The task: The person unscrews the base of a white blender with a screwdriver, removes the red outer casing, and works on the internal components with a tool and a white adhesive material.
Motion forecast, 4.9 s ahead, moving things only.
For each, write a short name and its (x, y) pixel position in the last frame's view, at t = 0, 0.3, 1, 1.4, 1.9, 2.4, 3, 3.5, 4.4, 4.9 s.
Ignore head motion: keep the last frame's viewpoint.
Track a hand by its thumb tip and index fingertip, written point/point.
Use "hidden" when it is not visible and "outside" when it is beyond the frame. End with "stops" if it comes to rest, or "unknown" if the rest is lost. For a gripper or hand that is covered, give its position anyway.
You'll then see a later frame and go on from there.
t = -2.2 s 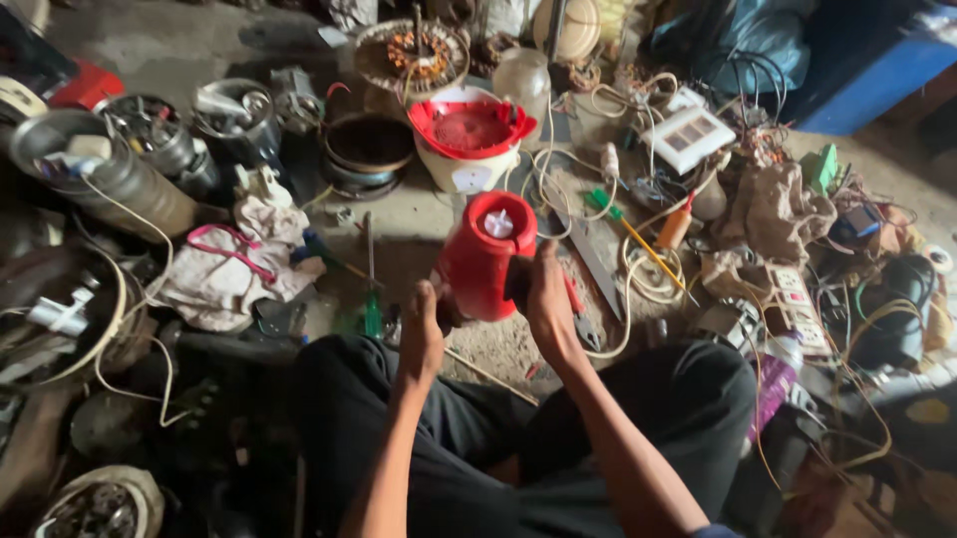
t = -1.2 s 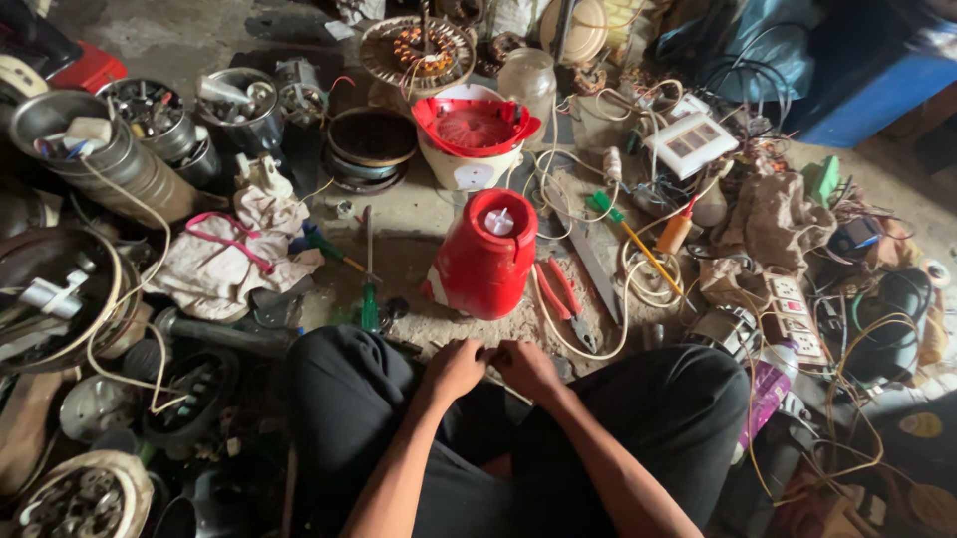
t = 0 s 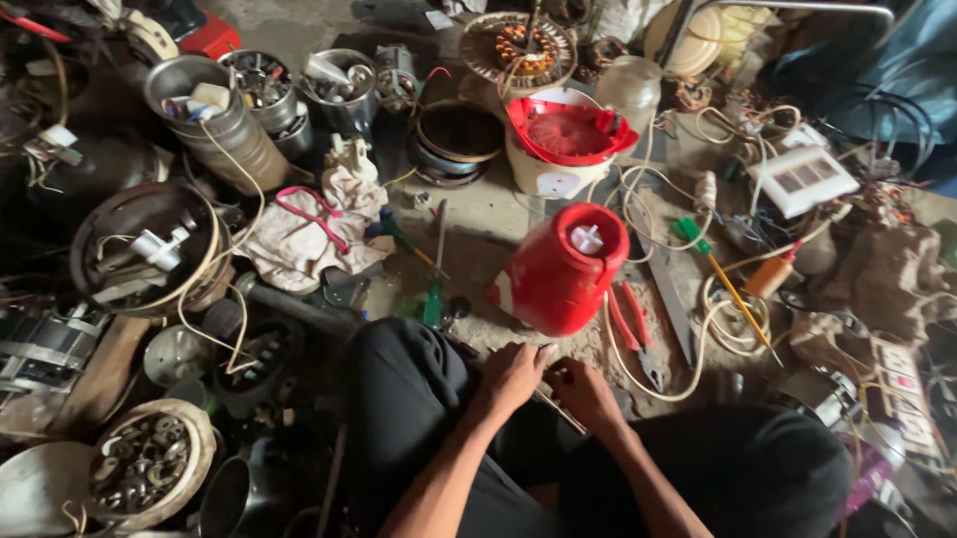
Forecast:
white power cord: (700, 332) (700, 332) (700, 332) (693, 346) (703, 365) (671, 318) (576, 332) (562, 340) (554, 327) (551, 309)
left hand: (549, 351)/(535, 357) (530, 330)/(519, 343) (477, 315)/(456, 307) (630, 378)/(660, 327) (629, 382)/(627, 371) (584, 379)/(582, 373) (527, 256)/(525, 253) (633, 406)/(624, 384) (520, 300)/(515, 313) (657, 404)/(655, 374)
right hand: (551, 373)/(551, 370) (571, 346)/(572, 348) (591, 364)/(609, 308) (623, 374)/(626, 373) (873, 329)/(856, 322) (772, 332)/(754, 302) (625, 323)/(628, 322) (690, 415)/(663, 382) (620, 318)/(625, 314) (704, 391)/(690, 374)

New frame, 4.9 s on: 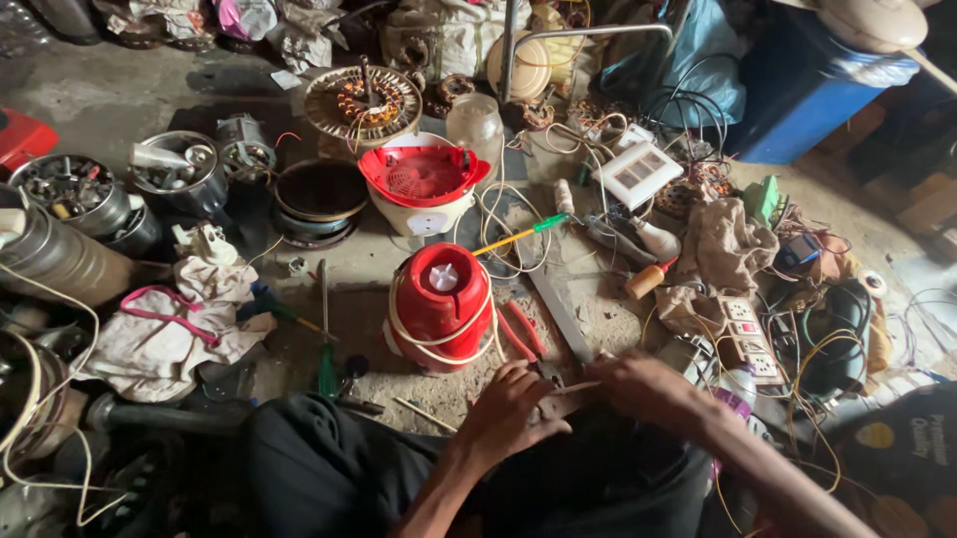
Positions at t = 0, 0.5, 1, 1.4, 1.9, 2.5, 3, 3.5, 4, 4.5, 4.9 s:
white power cord: (456, 339) (463, 353) (469, 327) (466, 311) (453, 314) (454, 296) (445, 283) (429, 297) (443, 308) (454, 315) (458, 298)
left hand: (562, 416)/(555, 386) (415, 336)/(423, 337) (433, 324)/(458, 316) (431, 300)/(458, 285) (471, 294)/(491, 292) (457, 283)/(486, 294) (465, 271)/(483, 267) (446, 297)/(456, 306) (450, 307)/(442, 354) (409, 276)/(408, 265) (410, 272)/(411, 262)
right hand: (607, 388)/(593, 374) (521, 271)/(519, 267) (498, 258)/(489, 257) (495, 227)/(486, 244) (496, 247)/(485, 251) (501, 235)/(486, 229) (497, 215)/(486, 252) (491, 235)/(482, 254) (470, 267)/(472, 254) (493, 243)/(482, 248) (516, 267)/(497, 253)

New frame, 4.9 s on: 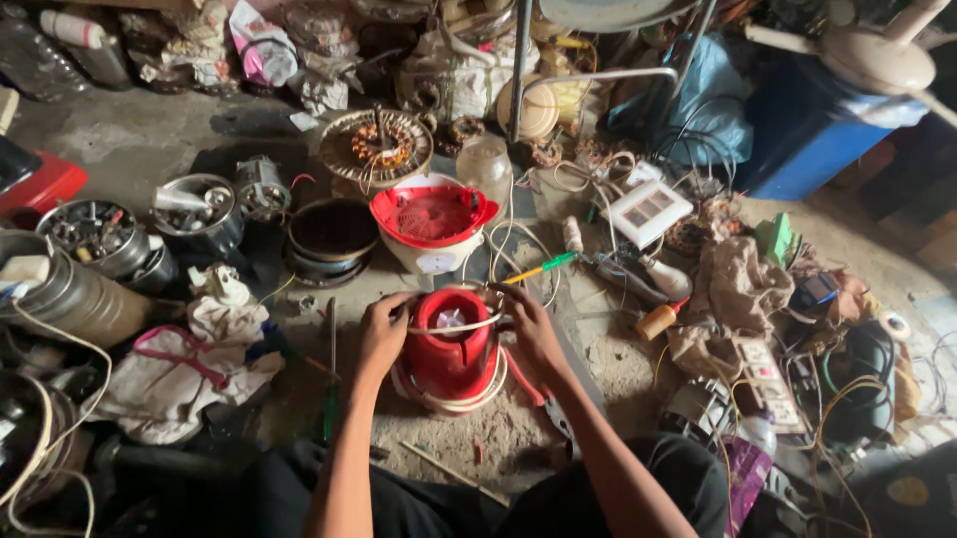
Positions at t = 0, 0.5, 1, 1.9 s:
white power cord: (456, 329) (453, 345) (457, 331) (448, 367)
left hand: (407, 304)/(408, 293) (418, 334)/(416, 300) (434, 283)/(439, 277) (408, 329)/(399, 301)
right hand: (513, 300)/(494, 285) (483, 295)/(479, 282) (489, 284)/(482, 268) (491, 337)/(480, 301)

